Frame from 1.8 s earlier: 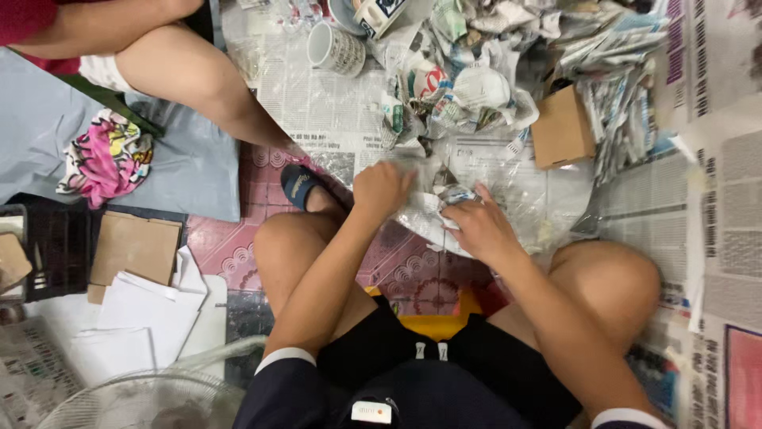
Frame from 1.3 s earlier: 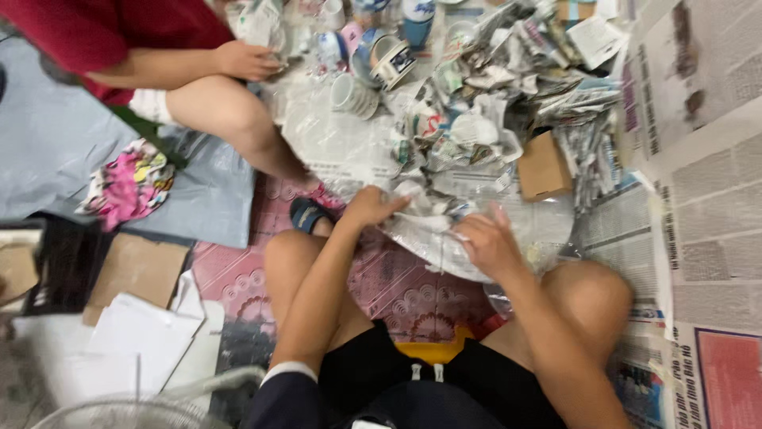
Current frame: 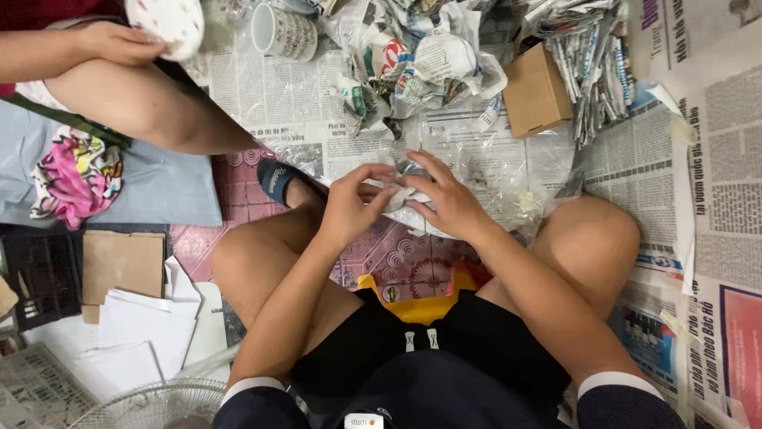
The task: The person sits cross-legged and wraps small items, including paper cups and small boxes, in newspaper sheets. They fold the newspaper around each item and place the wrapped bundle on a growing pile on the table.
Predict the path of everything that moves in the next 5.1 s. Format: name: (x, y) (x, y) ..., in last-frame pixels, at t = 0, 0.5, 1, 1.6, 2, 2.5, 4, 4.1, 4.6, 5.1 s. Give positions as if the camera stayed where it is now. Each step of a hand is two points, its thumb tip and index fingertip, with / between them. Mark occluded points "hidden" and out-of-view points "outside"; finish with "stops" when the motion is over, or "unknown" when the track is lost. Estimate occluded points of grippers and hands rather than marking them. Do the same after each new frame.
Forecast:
small newspaper-wrapped bundle: (405, 188) (406, 195) (407, 189) (359, 175) (302, 93) (301, 91) (293, 95) stops
white cup with printed text: (283, 33) (283, 33) (283, 33) (283, 33) (283, 33) (283, 33) (275, 1) (295, 5) (397, 154) (409, 145)
left hand: (390, 192)/(389, 171) (395, 201)/(390, 162) (418, 212)/(399, 153) (376, 201)/(356, 143) (329, 109)/(288, 68) (312, 119)/(293, 66) (290, 29)/(277, 23) (306, 54)/(297, 39) (396, 180)/(402, 172) (405, 170)/(412, 161)
right hand: (409, 206)/(402, 182) (414, 209)/(405, 197) (411, 213)/(402, 192) (402, 223)/(412, 181) (391, 231)/(383, 196) (393, 229)/(386, 203) (394, 233)/(389, 209) (396, 228)/(391, 201) (501, 105)/(523, 86) (568, 73)/(578, 70)

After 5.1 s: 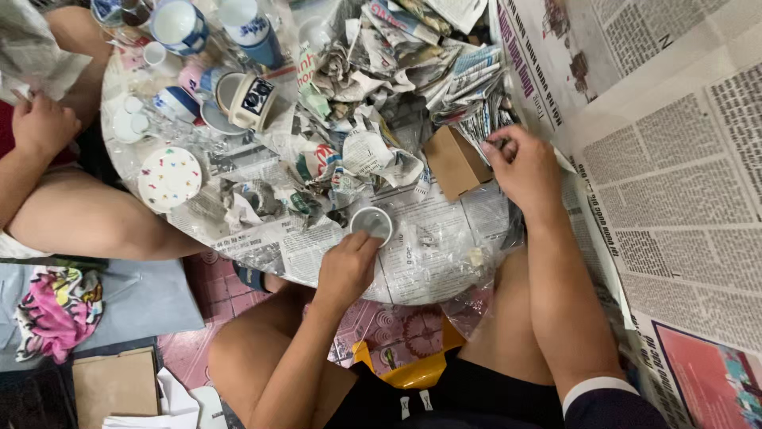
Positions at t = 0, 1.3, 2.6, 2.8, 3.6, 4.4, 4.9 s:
white cup with printed text: (371, 228) hidden hidden hidden (373, 243) stops
newspaper sheet with red and blue print: (491, 145) (373, 243) (383, 220) (389, 225) (399, 273) (380, 250) (370, 256)
left hand: (373, 250)/(377, 241) (372, 258)/(367, 223) (343, 248)/(352, 240) (348, 251)/(343, 243) (402, 314)/(376, 252) (373, 287)/(363, 279) (363, 288)/(349, 274)
right hand: (490, 142)/(497, 137) (417, 255)/(408, 241) (425, 212)/(415, 204) (423, 217)/(413, 199) (422, 267)/(415, 252) (398, 255)/(381, 226) (393, 270)/(383, 235)

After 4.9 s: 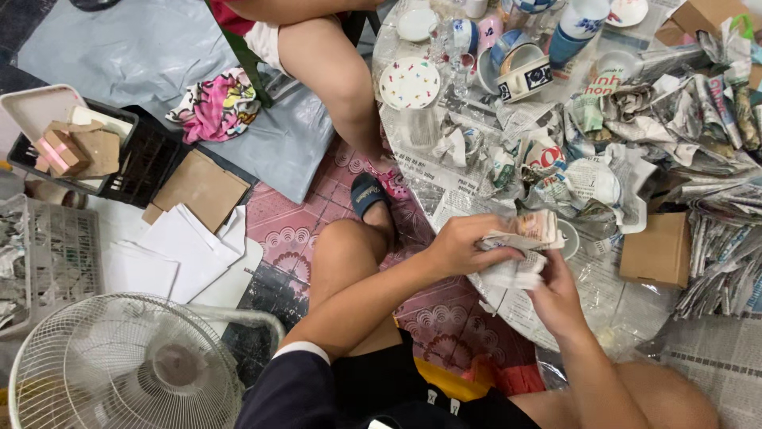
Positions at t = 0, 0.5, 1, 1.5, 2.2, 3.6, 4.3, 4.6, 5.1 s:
newspaper sheet with red and blue print: (524, 242) (522, 243) (498, 228) (512, 248) hidden (451, 305) (560, 274) (556, 269) (541, 265)
left hand: (515, 258)/(515, 238) (514, 241)/(511, 231) (477, 190)/(482, 184) (511, 233)/(517, 205) (491, 232)/(500, 222) (522, 273)/(509, 269) (538, 299)/(567, 247) (543, 306)/(571, 236) (527, 254)/(524, 245)
right hand: (520, 269)/(531, 237) (535, 261)/(535, 251) (590, 262)/(557, 273) (543, 248)/(533, 239) (420, 320)/(425, 316) (453, 312)/(453, 284) (597, 268)/(590, 247) (566, 281)/(592, 255) (601, 272)/(613, 252)

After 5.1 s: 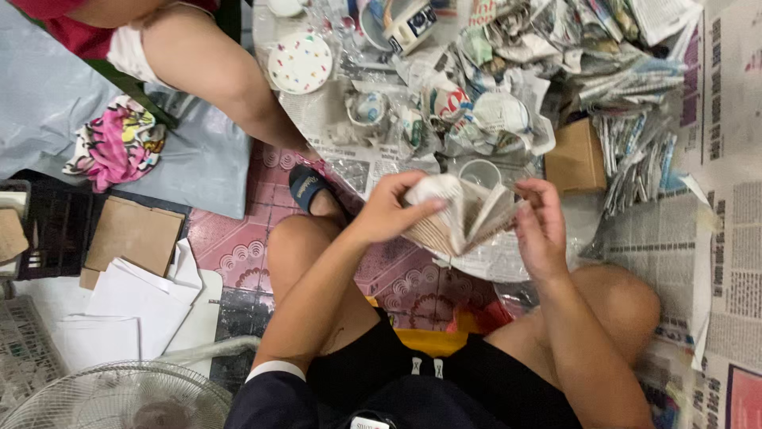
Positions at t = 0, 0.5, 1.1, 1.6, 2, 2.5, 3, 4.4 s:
white cup with printed text: (479, 178) (479, 178) (481, 180) (482, 181) (524, 165) (461, 201) (502, 193) (481, 189)
newspaper sheet with red and blue print: (458, 214) (409, 181) (462, 189) (389, 188) (427, 215) (419, 212) (442, 231) (464, 252)
left hand: (440, 209)/(438, 201) (367, 159)/(362, 142) (435, 254)/(449, 242) (409, 244)/(415, 228) (434, 254)/(453, 244) (439, 257)/(462, 230) (451, 241)/(467, 208) (468, 280)/(468, 235)
right hand: (511, 204)/(517, 183) (496, 212)/(521, 191) (478, 208)/(467, 201) (474, 212)/(478, 196) (519, 189)/(529, 178) (468, 205)/(469, 205) (501, 191)/(509, 188) (474, 210)/(476, 167)

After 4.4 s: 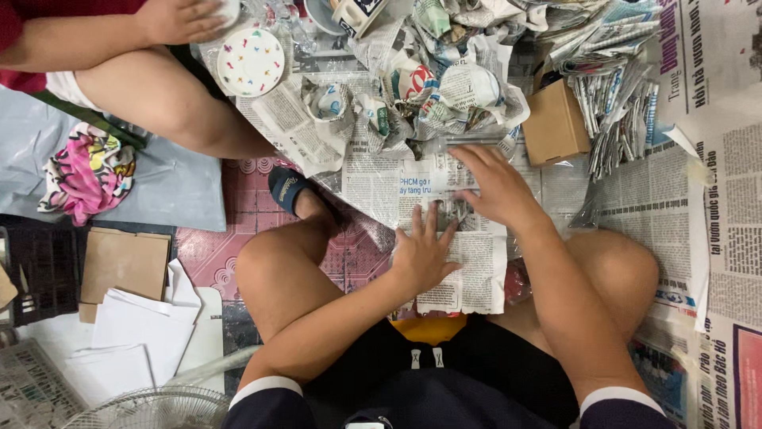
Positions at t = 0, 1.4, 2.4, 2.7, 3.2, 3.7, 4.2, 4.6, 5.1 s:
white cup with printed text: (458, 174) (460, 192) (445, 188) (445, 196) hidden hidden hidden hidden hidden
newspaper sheet with red and blue print: (452, 238) (444, 245) (439, 230) (438, 230) (436, 233) (431, 213) (440, 207) (438, 210) (441, 217)
left hand: (459, 268)/(454, 220) (446, 220)/(445, 175) (431, 210)/(435, 167) (427, 209)/(436, 181) (434, 237)/(434, 207) (417, 231)/(428, 173) (428, 229)/(424, 182) (431, 225)/(427, 184) (433, 249)/(428, 209)
right hand: (455, 196)/(450, 150) (458, 204)/(469, 146) (453, 211)/(454, 177) (449, 199)/(459, 189) (447, 227)/(449, 186) (442, 229)/(439, 186) (441, 231)/(437, 178) (448, 237)/(443, 185) (465, 233)/(452, 195)

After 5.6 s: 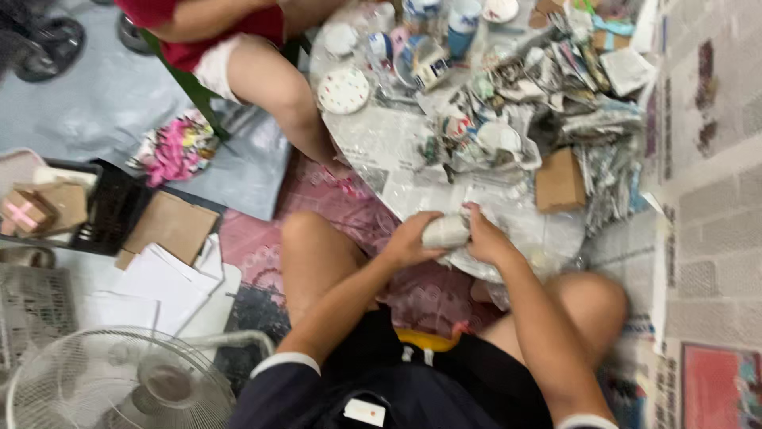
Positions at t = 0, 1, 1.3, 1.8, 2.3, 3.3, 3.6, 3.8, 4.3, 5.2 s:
newspaper sheet with red and blue print: (446, 232) (466, 234) (471, 236) (494, 226) (493, 222) (487, 215) (454, 232) (460, 234) (467, 230) (484, 232)
left hand: (446, 254)/(441, 214) (458, 240)/(457, 210) (427, 224)/(442, 217) (453, 228)/(446, 207) (437, 207)/(446, 205) (455, 239)/(457, 204) (449, 242)/(453, 194) (446, 225)/(457, 199) (444, 244)/(461, 192) (456, 246)/(468, 214)
right hand: (469, 243)/(466, 210) (457, 256)/(487, 214) (451, 260)/(496, 226) (508, 239)/(512, 207) (509, 236)/(516, 204) (516, 208)/(492, 196) (474, 225)/(450, 223) (483, 228)/(462, 222) (502, 229)/(477, 217) (522, 227)/(491, 213)

